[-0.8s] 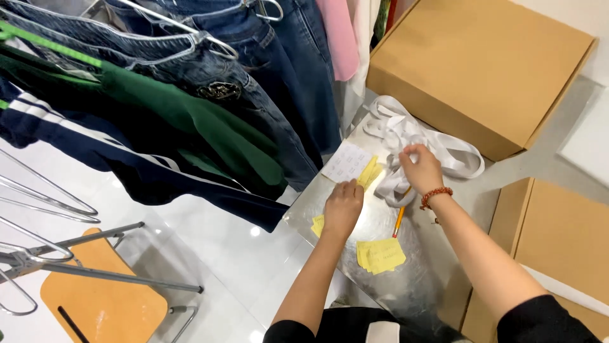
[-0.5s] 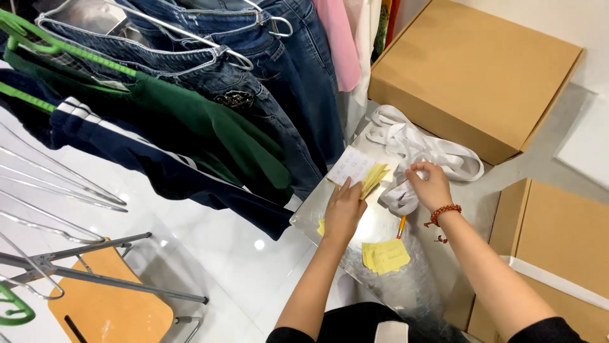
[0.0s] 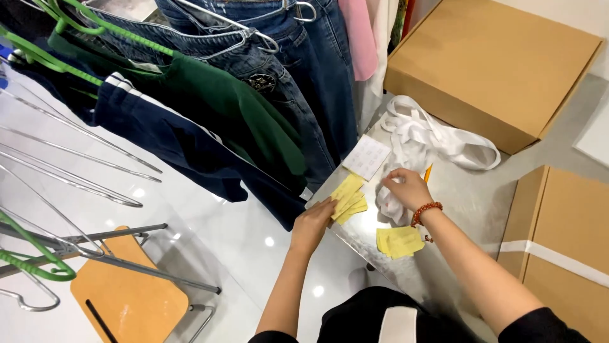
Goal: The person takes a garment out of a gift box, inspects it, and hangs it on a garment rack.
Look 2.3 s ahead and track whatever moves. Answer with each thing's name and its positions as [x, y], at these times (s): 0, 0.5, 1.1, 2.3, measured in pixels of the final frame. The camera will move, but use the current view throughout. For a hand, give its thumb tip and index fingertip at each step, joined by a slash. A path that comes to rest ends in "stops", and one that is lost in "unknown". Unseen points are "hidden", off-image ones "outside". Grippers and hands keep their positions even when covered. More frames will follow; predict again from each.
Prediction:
loose white ribbon: [419, 141] [414, 132] [401, 146] [522, 176]
bunch of yellow paper slips: [348, 197] [355, 191] [331, 196] [331, 196]
left hand: [329, 214]/[335, 201] [345, 205]/[345, 203] [367, 175]/[360, 177] outside
right hand: [385, 179]/[387, 178] [379, 194]/[370, 178] [388, 193]/[387, 188] outside

